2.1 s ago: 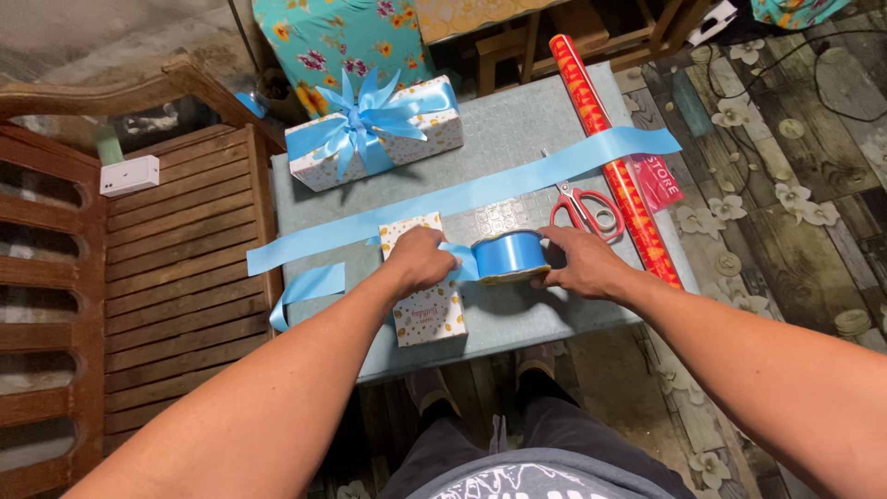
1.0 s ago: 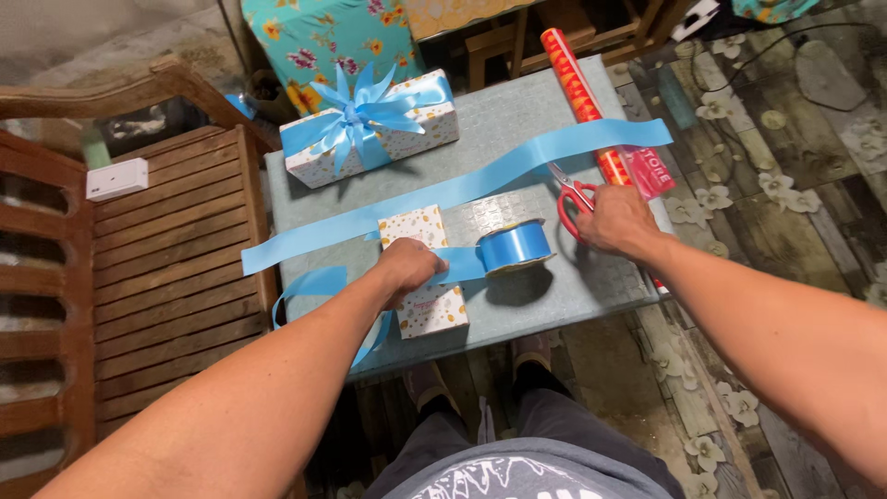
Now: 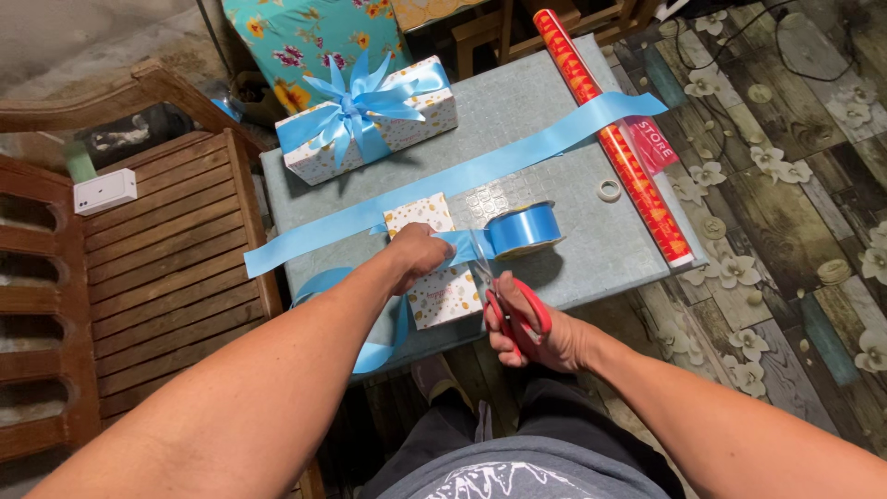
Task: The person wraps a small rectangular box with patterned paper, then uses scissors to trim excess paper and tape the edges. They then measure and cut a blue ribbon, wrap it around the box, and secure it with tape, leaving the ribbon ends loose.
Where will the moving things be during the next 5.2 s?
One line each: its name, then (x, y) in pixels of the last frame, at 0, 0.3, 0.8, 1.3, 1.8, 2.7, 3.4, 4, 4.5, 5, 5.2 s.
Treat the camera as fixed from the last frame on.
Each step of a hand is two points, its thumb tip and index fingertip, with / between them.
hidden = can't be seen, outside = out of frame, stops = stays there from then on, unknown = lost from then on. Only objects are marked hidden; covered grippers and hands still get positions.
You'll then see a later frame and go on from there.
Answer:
blue ribbon spool with yellow label: (523, 230) (523, 230) (523, 230) (523, 230) (523, 230) (523, 230) (523, 230) (572, 211) (531, 230) (530, 236) (530, 225)
red-handled scissors: (503, 295) (498, 284) (500, 283) (496, 279) (495, 273) (574, 227) stops
shorter blue ribbon strip: (374, 355) (374, 353) (375, 355) (376, 355) (376, 355) (355, 355) (343, 331) (349, 321) (350, 317) (351, 311) (352, 310)
left hand: (454, 251)/(442, 245) (452, 252)/(439, 243) (455, 257)/(445, 251) (455, 258)/(445, 253) (456, 259)/(446, 254) (399, 235)/(397, 243) (356, 214)/(355, 221) (397, 221)/(397, 230) (414, 213)/(414, 217) (378, 232)/(377, 221) (336, 253)/(314, 248)
right hand: (507, 273)/(499, 326) (506, 262)/(498, 316) (499, 263)/(502, 312) (494, 259)/(498, 304) (491, 254)/(494, 300) (570, 240)/(599, 231) (546, 270)/(531, 203) (562, 220)/(589, 197) (507, 246)/(545, 194) (501, 256)/(539, 188) (467, 221)/(490, 168)

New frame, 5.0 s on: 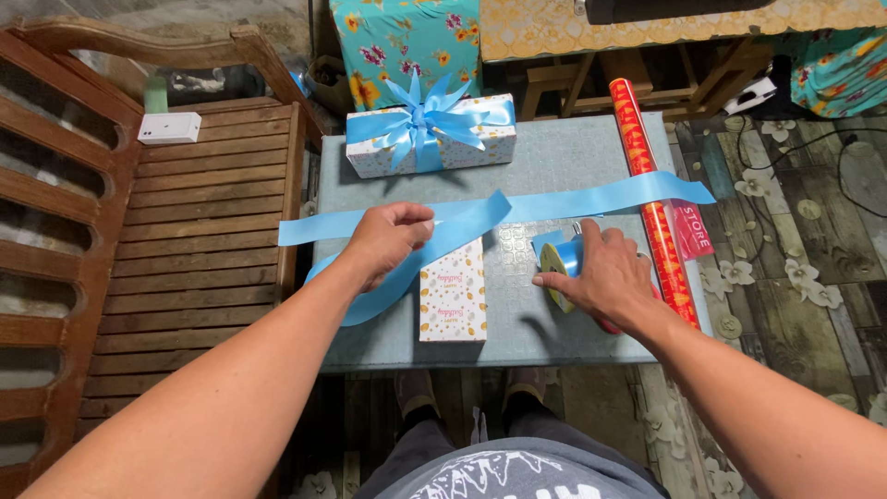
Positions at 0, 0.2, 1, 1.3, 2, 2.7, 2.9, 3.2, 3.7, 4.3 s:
blue ribbon spool with yellow label: (565, 269) (568, 259) (568, 259) (568, 259) (568, 259) (566, 253) (571, 242) (575, 252) (590, 206) (611, 121)
shorter blue ribbon strip: (381, 294) (379, 293) (425, 198) (454, 167) (457, 170) (472, 172) stops
left hand: (428, 227)/(427, 217) (379, 236)/(359, 227) (332, 203)/(339, 209) (345, 195)/(352, 204) (350, 201)/(345, 211) (528, 253)/(507, 241) (522, 223)/(530, 245) (548, 208)/(570, 223) (578, 189)/(583, 193) (596, 118)/(570, 117)
right hand: (536, 280)/(587, 225) (513, 239)/(546, 195) (578, 149)/(579, 154) (599, 139)/(598, 147) (612, 134)/(624, 135) (551, 266)/(587, 218) (573, 240)/(584, 226) (586, 241)/(567, 241) (609, 203)/(613, 188) (601, 160)/(617, 83)

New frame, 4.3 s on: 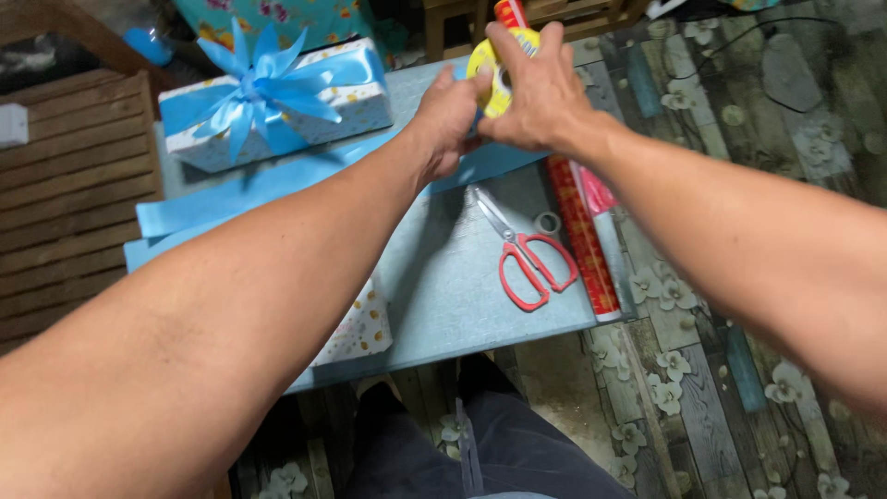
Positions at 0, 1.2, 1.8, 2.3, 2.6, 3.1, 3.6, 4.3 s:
small gift box in patterned paper: (358, 319) (358, 319) (311, 302) (277, 325) (277, 325) (253, 303) (276, 277) (304, 260)
blue ribbon spool with yellow label: (499, 76) (474, 78) stops
red-handled scissors: (520, 249) (506, 253) (502, 315) (482, 357) (422, 364) stops
longer blue ribbon strip: (478, 164) (478, 164) (478, 164) (478, 164) (478, 164) (398, 207) (421, 232) (433, 229)
left hand: (480, 74)/(456, 71) (411, 274)/(314, 218) (355, 336)/(318, 242) (349, 179)/(357, 177) (359, 330)/(298, 228) (291, 339)/(273, 237) (307, 310)/(302, 211) (331, 288)/(337, 191)
right hand: (490, 131)/(497, 26) (497, 251)/(520, 238) (508, 285)/(532, 280) (473, 262)/(490, 254) (374, 251)/(380, 213) (394, 246)/(393, 222) (421, 272)/(411, 229) (435, 259)/(444, 210)

